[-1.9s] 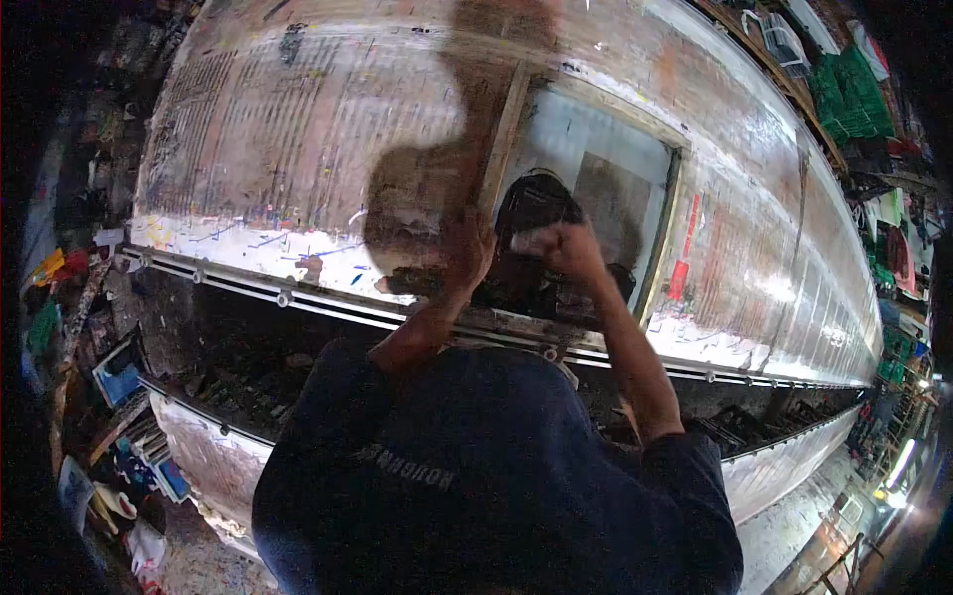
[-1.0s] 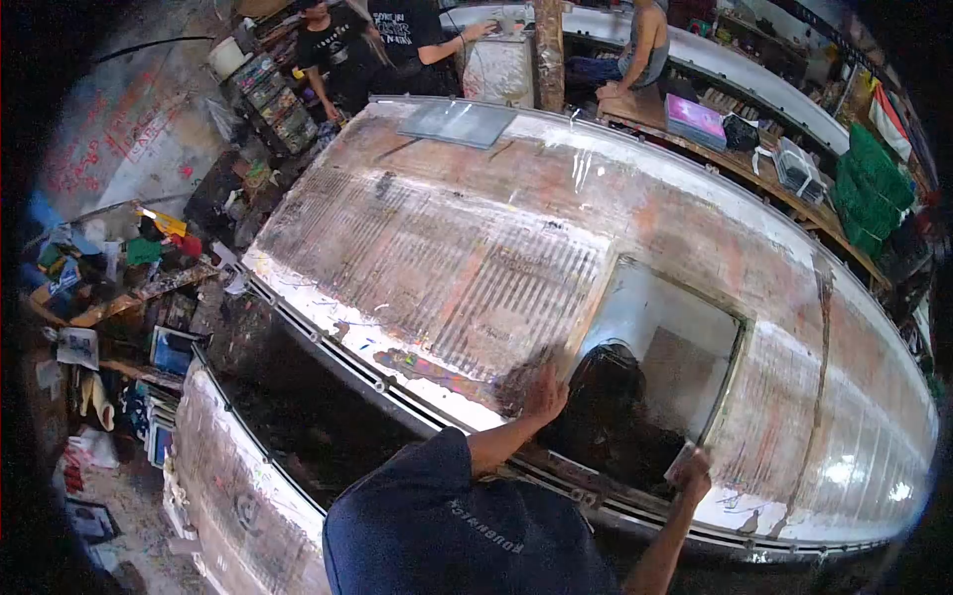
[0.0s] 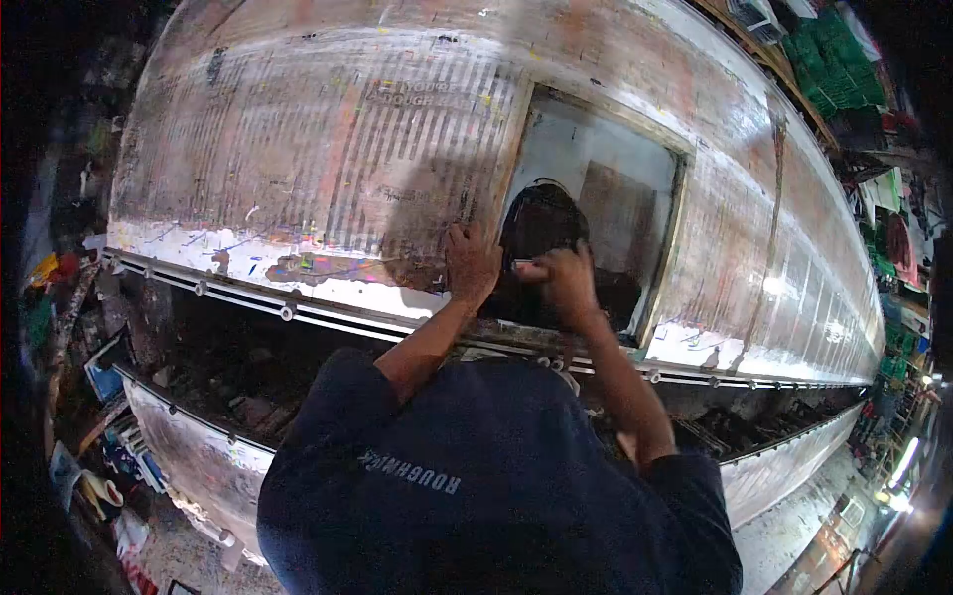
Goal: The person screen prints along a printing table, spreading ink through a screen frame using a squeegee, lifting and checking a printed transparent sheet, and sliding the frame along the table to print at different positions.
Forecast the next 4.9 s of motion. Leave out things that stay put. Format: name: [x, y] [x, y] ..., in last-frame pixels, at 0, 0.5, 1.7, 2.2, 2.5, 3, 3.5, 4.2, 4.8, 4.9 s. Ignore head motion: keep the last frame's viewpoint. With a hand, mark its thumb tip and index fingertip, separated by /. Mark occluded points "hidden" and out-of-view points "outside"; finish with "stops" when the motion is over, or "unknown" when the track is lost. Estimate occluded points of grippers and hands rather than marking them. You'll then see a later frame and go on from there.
wooden screen printing frame: [584, 216] [594, 224] [692, 258] [690, 261] [702, 271] [749, 290] [747, 288] [753, 295] [781, 303] [782, 306]
small squeegee: [533, 268] [625, 295] [664, 241] [667, 256] [718, 325] [761, 338] [734, 321] [731, 313] [792, 338] [785, 347]
left hand: [496, 246]/[478, 220] [507, 244]/[482, 214] [618, 280]/[605, 251] [624, 280]/[616, 262] [635, 281]/[631, 263] [708, 303]/[706, 289] [698, 305]/[690, 289] [707, 308]/[705, 293] [754, 317]/[753, 306] [754, 324]/[755, 313]
right hand: [548, 271]/[540, 257] [624, 310]/[629, 288] [665, 257]/[659, 253] [670, 271]/[667, 257] [717, 329]/[716, 318] [769, 337]/[764, 332] [741, 326]/[738, 318] [734, 316]/[734, 307] [791, 340]/[789, 336] [788, 346]/[786, 343]

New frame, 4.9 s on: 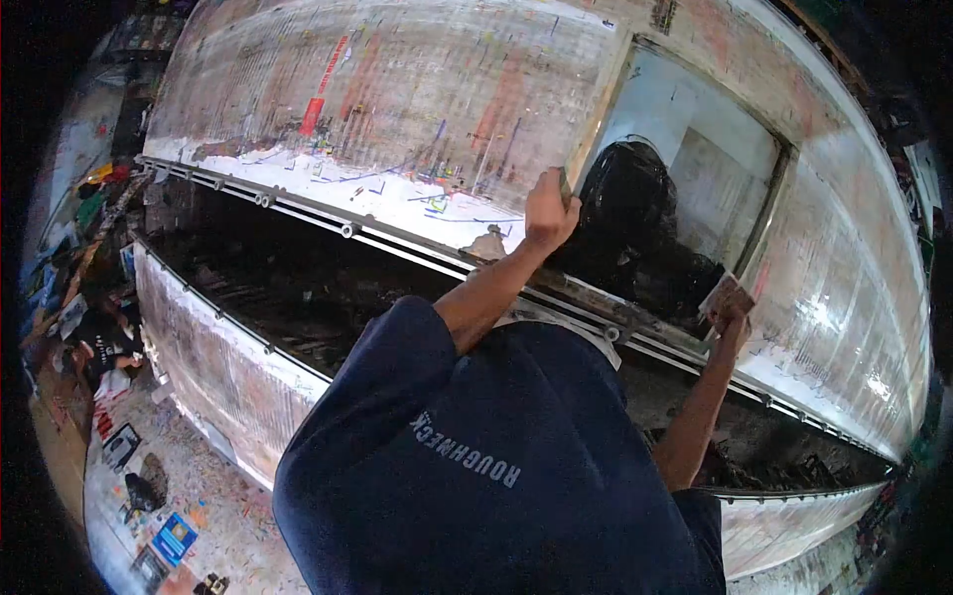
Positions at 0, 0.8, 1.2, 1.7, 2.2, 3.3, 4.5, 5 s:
wooden screen printing frame: [677, 190] [651, 171] [661, 180] [749, 226] [758, 254] [770, 259] [817, 300] [820, 309]
small squeegee: [725, 300] [604, 200] [613, 185] [779, 305] [775, 337] [763, 313] [797, 296] [790, 323]
left hand: [573, 195]/[559, 170] [566, 197]/[547, 170] [570, 201]/[555, 173] [670, 225]/[660, 200] [692, 260]/[685, 237] [702, 267]/[693, 245] [767, 312]/[767, 292] [773, 318]/[774, 293]
right hand: [731, 299]/[730, 295] [615, 206]/[610, 190] [625, 208]/[624, 189] [791, 312]/[783, 305] [780, 331]/[776, 326] [770, 324]/[769, 312] [796, 302]/[795, 291] [791, 332]/[793, 318]

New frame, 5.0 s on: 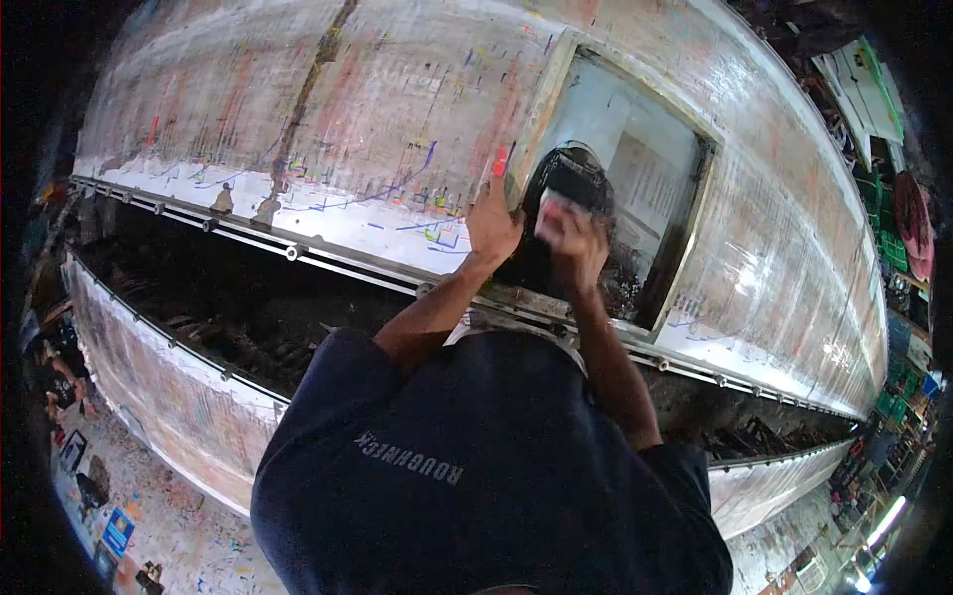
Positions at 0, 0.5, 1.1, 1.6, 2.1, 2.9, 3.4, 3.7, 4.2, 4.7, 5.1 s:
wooden screen printing frame: [608, 190] [707, 234] [710, 242] [709, 241] [725, 250] [755, 288] [730, 277] [730, 277] [728, 282] [729, 284] [749, 273]
small squeegee: [558, 219] [740, 306] [691, 310] [668, 286] [730, 316] [763, 345] [762, 347] [764, 349] [766, 351] [765, 353] [756, 333]
transparent printed sheet: hidden hidden hidden hidden hidden [723, 257] [644, 231] [660, 234] [672, 240] [660, 241] [660, 242]
left hand: [517, 213]/[500, 176] [632, 240]/[619, 215] [636, 263]/[629, 238] [637, 264]/[630, 237] [658, 268]/[651, 244] [713, 304]/[712, 292] [631, 270]/[621, 271] [654, 274]/[647, 281] [667, 279]/[659, 289] [658, 278]/[651, 289] [664, 283]/[657, 279]
right hand: [566, 231]/[561, 210] [741, 307]/[736, 304] [707, 308]/[710, 300] [669, 281]/[671, 276] [729, 321]/[732, 309] [767, 348]/[764, 342] [768, 349]/[764, 343] [768, 352]/[765, 345] [772, 352]/[766, 347] [768, 356]/[764, 351] [758, 328]/[761, 321]

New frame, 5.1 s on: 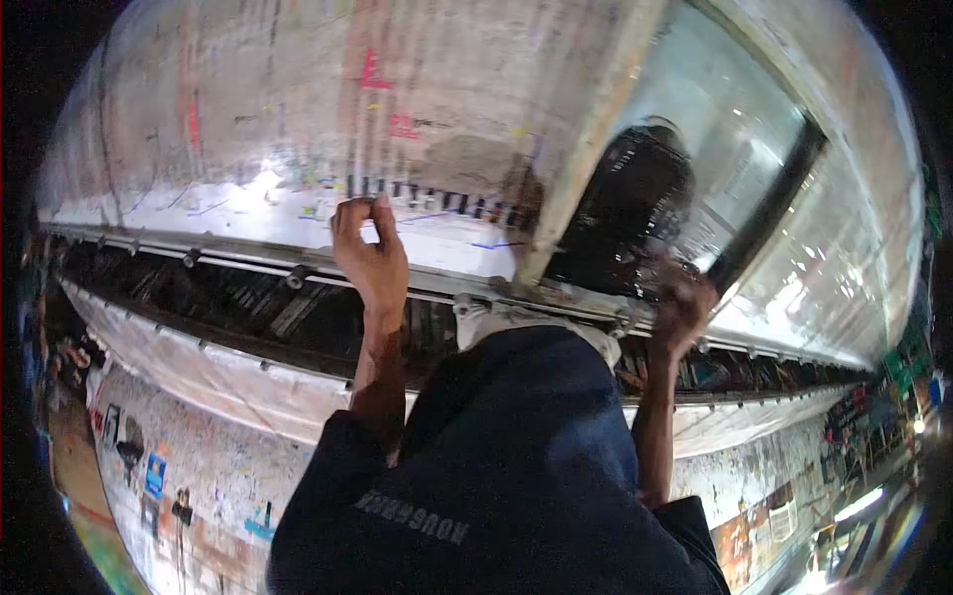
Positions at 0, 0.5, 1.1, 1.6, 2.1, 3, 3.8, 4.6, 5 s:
wooden screen printing frame: [677, 164] [694, 195] [700, 227] [782, 248] [781, 258] [785, 271] [812, 283] [817, 292] [818, 298]
small squeegee: [673, 283] [613, 250] [691, 297] [785, 309] [757, 315] [739, 303] [800, 324] [791, 314] [794, 330]
left hand: [393, 201]/[373, 199] [575, 217]/[548, 185] [597, 220]/[571, 189] [724, 254]/[721, 236] [708, 261]/[704, 247] [717, 268]/[715, 251] [771, 292]/[774, 285] [771, 290]/[774, 282] [778, 301]/[780, 291]
right hand: [678, 276]/[689, 262] [621, 257]/[621, 240] [694, 314]/[705, 297] [789, 316]/[786, 302] [755, 321]/[761, 312] [744, 310]/[748, 300] [803, 331]/[803, 322] [794, 316]/[796, 309] [796, 336]/[805, 326]

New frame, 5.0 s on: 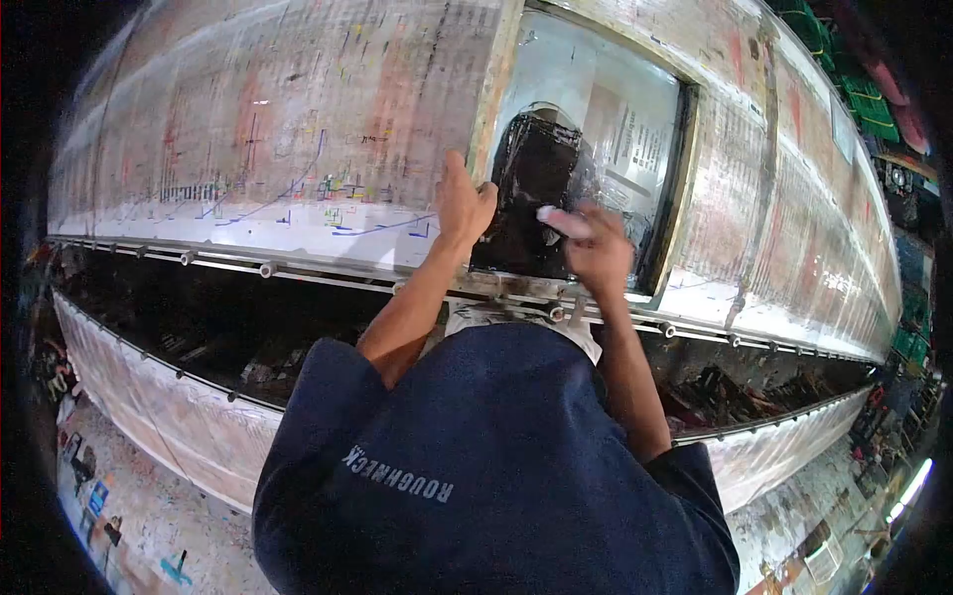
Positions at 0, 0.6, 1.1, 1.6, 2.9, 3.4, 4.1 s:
wooden screen printing frame: [578, 152] [707, 202] [704, 194] [704, 198] [768, 239] [771, 235] [792, 247]
small squeegee: [566, 222] [738, 284] [678, 243] [674, 218] [762, 298] [740, 275] [799, 300]
left hand: [485, 183]/[464, 163] [631, 221]/[621, 198] [627, 222]/[614, 204] [630, 222]/[619, 204] [718, 258]/[715, 244] [720, 257]/[715, 243] [759, 262]/[754, 249]
right hand: [580, 232]/[585, 206] [748, 283]/[744, 277] [692, 249]/[688, 235] [685, 229]/[681, 218] [765, 303]/[767, 290] [748, 274]/[744, 265] [803, 302]/[801, 294]

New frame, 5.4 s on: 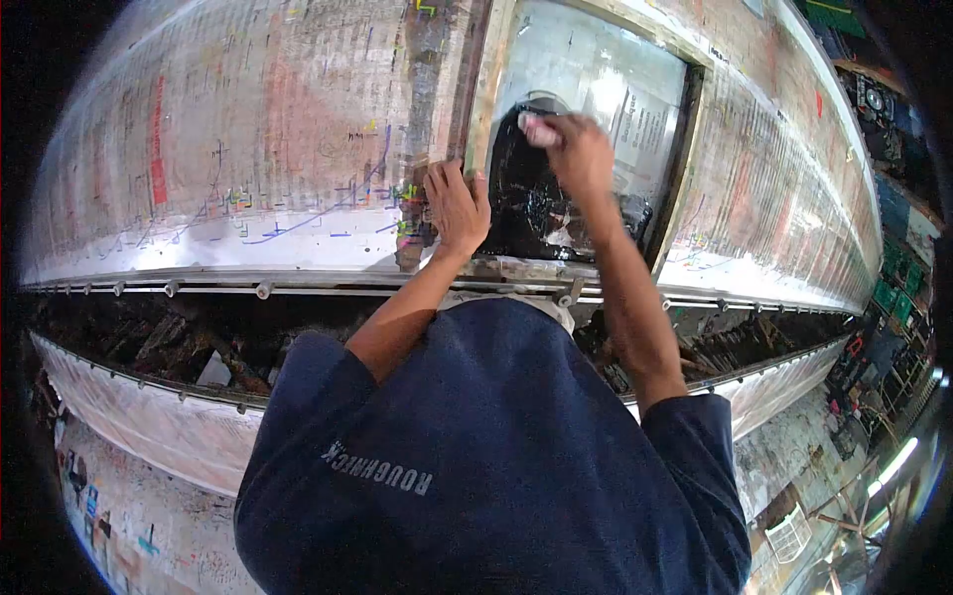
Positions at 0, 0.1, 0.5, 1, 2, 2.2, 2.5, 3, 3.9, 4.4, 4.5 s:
wooden screen printing frame: [581, 137] [580, 132] [585, 147] [661, 155] [701, 174] [702, 177] [704, 191] [749, 199] [761, 211] [762, 223] [763, 223]
small squeegee: [541, 129] [525, 167] [548, 134] [702, 243] [678, 171] [660, 227] [683, 178] [765, 247] [749, 200] [754, 221] [744, 252]
left hand: [480, 173]/[460, 163] [483, 173]/[460, 160] [487, 188]/[464, 166] [572, 181]/[550, 163] [632, 207]/[617, 190] [634, 206]/[620, 191] [637, 210]/[627, 191] [706, 211]/[698, 194] [715, 232]/[707, 221] [721, 237]/[716, 222] [722, 237]/[717, 222]
right hand: [553, 152]/[544, 135] [542, 178]/[533, 158] [560, 160]/[555, 142] [707, 248]/[700, 243] [683, 193]/[680, 177] [668, 232]/[664, 214] [689, 204]/[685, 188] [767, 251]/[764, 247] [751, 217]/[750, 204] [753, 236]/[753, 224] [749, 257]/[750, 246]

